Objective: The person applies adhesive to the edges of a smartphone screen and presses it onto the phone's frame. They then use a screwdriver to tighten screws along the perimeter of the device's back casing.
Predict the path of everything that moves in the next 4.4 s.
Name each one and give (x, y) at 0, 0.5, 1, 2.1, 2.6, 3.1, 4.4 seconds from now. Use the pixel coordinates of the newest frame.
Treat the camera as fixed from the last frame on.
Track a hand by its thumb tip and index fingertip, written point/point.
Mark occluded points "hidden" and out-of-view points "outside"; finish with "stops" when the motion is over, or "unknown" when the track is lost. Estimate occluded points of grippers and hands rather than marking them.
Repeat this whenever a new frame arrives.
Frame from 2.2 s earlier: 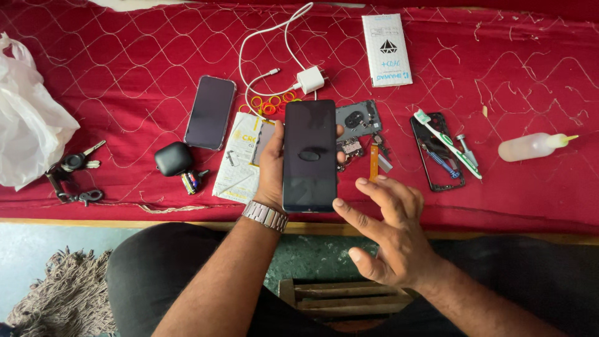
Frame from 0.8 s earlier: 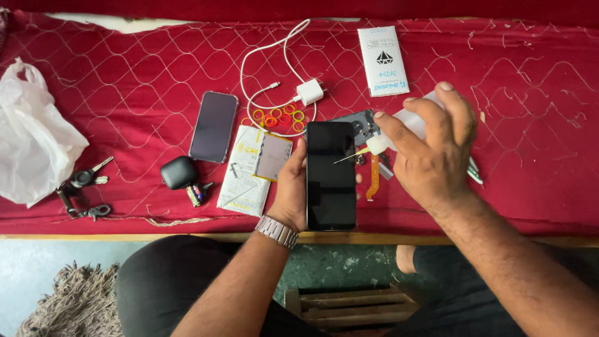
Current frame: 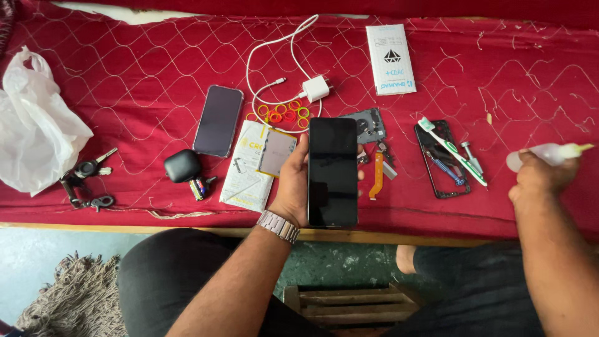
phone body frame with silver inner plate: (333, 172) (337, 173) (340, 184) (337, 182) (342, 191) (339, 191) (337, 186)
black phone screen panel with silver back: (333, 172) (337, 173) (338, 184) (337, 182) (342, 191) (336, 195) (337, 186)
left hand: (301, 131)/(351, 137) (305, 132)/(353, 138) (300, 139)/(363, 156) (292, 137)/(354, 150) (298, 139)/(361, 163) (328, 144)/(360, 158) (316, 143)/(361, 159)
right hand: (521, 150)/(561, 142) (439, 149)/(443, 139) (341, 203)/(334, 153) (372, 208)/(365, 163) (350, 212)/(343, 161) (330, 226)/(321, 178) (365, 260)/(351, 208)

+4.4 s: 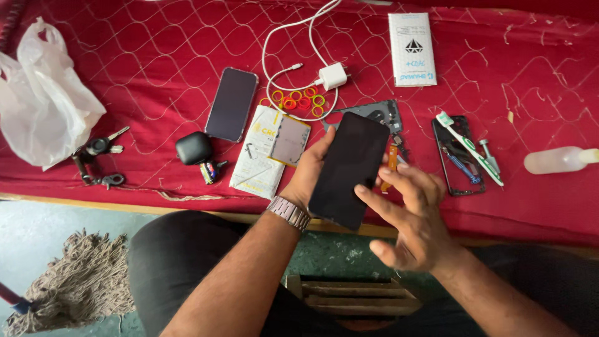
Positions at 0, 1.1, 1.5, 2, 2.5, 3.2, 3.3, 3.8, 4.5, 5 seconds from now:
phone body frame with silver inner plate: (349, 171) (358, 195) (362, 193) (359, 198) (360, 205) (362, 235) (363, 235) (365, 243) (390, 135) (353, 154)
black phone screen panel with silver back: (349, 171) (358, 195) (362, 193) (359, 198) (360, 205) (362, 235) (363, 235) (365, 243) (390, 135) (348, 151)
left hand: (331, 125)/(376, 144) (342, 145)/(390, 168) (344, 144)/(393, 169) (344, 147)/(385, 173) (354, 151)/(393, 189) (379, 193)/(395, 238) (378, 192)/(395, 237) (384, 202)/(395, 252) (291, 104)/(360, 117) (358, 154)/(335, 133)
right hand: (373, 246)/(363, 193) (407, 166)/(394, 148) (402, 167)/(392, 150) (406, 168)/(398, 157) (418, 180)/(409, 172) (418, 220)/(384, 194) (419, 218)/(384, 198) (412, 216)/(395, 210) (458, 157)/(450, 140) (393, 187)/(386, 167)

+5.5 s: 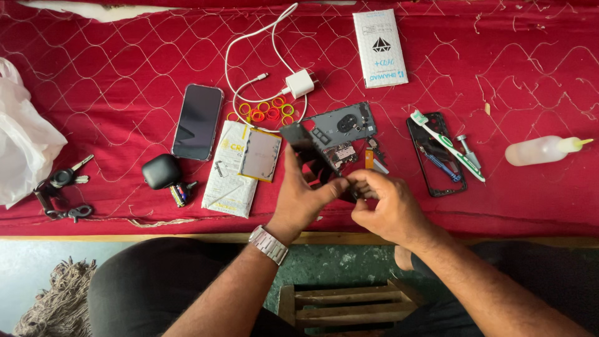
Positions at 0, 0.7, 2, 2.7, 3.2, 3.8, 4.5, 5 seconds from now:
phone body frame with silver inner plate: (320, 163) (327, 156) (324, 155) (327, 163) (329, 166) (328, 165) (357, 173) (360, 175)
black phone screen panel with silver back: (315, 161) (322, 154) (322, 156) (326, 164) (327, 167) (326, 166) (355, 173) (357, 175)
left hand: (345, 183)/(310, 139) (350, 195)/(302, 134) (341, 184)/(339, 149) (344, 185)/(343, 155) (346, 185)/(342, 160) (344, 186)/(341, 162) (365, 234)/(329, 163) (363, 234)/(325, 160)
right hand: (357, 201)/(347, 179) (356, 200)/(353, 172) (358, 201)/(357, 174) (358, 197)/(357, 180) (363, 194)/(357, 179) (359, 198)/(357, 174) (375, 184)/(382, 133) (372, 187)/(380, 129)

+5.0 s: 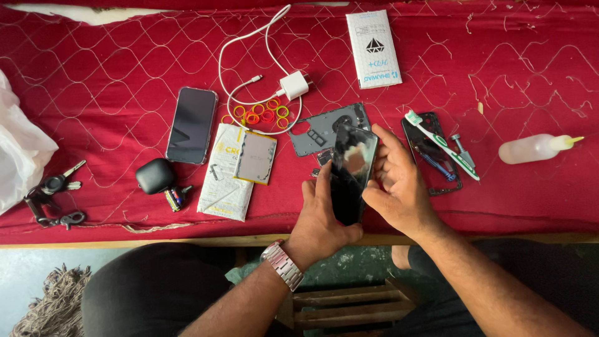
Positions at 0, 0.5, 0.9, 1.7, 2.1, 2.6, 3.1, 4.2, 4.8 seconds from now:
phone body frame with silver inner plate: (355, 176) (362, 179) (366, 185) (353, 175) (360, 175) (361, 175) (364, 178) (372, 175) (401, 158)
black phone screen panel with silver back: (352, 176) (360, 179) (361, 185) (348, 175) (352, 175) (352, 175) (353, 177) (337, 166) (312, 158)
left hand: (359, 235)/(320, 161) (358, 238)/(329, 160) (372, 242)/(355, 170) (364, 211)/(347, 170) (362, 209)/(347, 170) (362, 209)/(343, 170) (357, 214)/(347, 172) (333, 192)/(326, 194) (300, 165)/(310, 150)
right hand: (367, 188)/(374, 129) (387, 168)/(388, 148) (394, 155)/(383, 135) (359, 192)/(347, 159) (363, 187)/(351, 154) (364, 188)/(356, 150) (367, 195)/(357, 151) (371, 171)/(363, 152) (435, 147)/(377, 136)

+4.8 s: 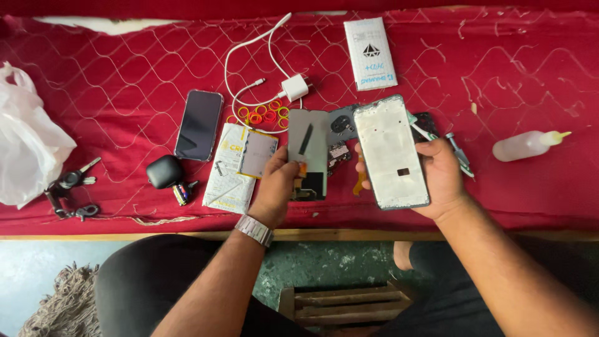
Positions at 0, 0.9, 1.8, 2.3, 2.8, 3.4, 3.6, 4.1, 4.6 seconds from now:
phone body frame with silver inner plate: (391, 153) (438, 245) (420, 226) (417, 249) (432, 274) (439, 268) (446, 276) stops
black phone screen panel with silver back: (308, 154) (172, 154) (150, 164) (147, 200) stops
left hand: (298, 164)/(307, 149) (155, 139)/(151, 148) (134, 166)/(112, 164) (354, 220)/(342, 186) (378, 258)/(365, 231) (392, 272)/(388, 254) (384, 264)/(385, 242) (366, 245)/(376, 241) (384, 259)/(382, 239)
right hand: (422, 140)/(368, 133) (490, 245)/(408, 210) (465, 223)/(393, 194) (473, 256)/(383, 216) (500, 290)/(394, 232) (505, 280)/(396, 227) (515, 286)/(398, 235) (509, 294)/(393, 236) (514, 293)/(395, 234)

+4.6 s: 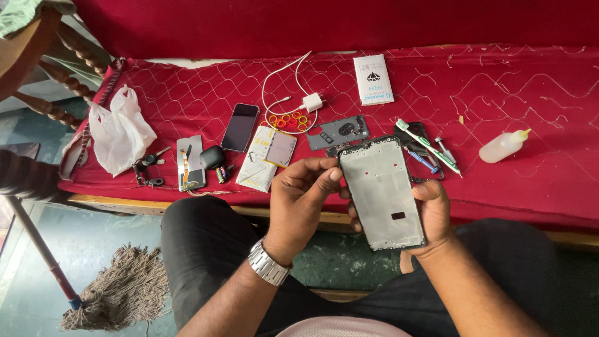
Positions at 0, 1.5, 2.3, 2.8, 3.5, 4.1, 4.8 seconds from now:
phone body frame with silver inner plate: (382, 194) (374, 194) (376, 188) (362, 201) (293, 170) (278, 156) (284, 154)
small blue screwdriver: (422, 161) (422, 161) (422, 161) (422, 161) (417, 165) (399, 172) (368, 174)
left hand: (335, 173)/(337, 166) (332, 170)/(333, 164) (308, 169)/(314, 180) (314, 166)/(306, 156) (294, 194)/(284, 178) (279, 171)/(282, 152) (262, 142)/(297, 146)
right hand: (419, 189)/(352, 172) (406, 190)/(355, 175) (400, 178)/(356, 170) (388, 192)/(369, 188) (420, 172)/(429, 169) (404, 175)/(406, 174) (396, 155)/(358, 168)

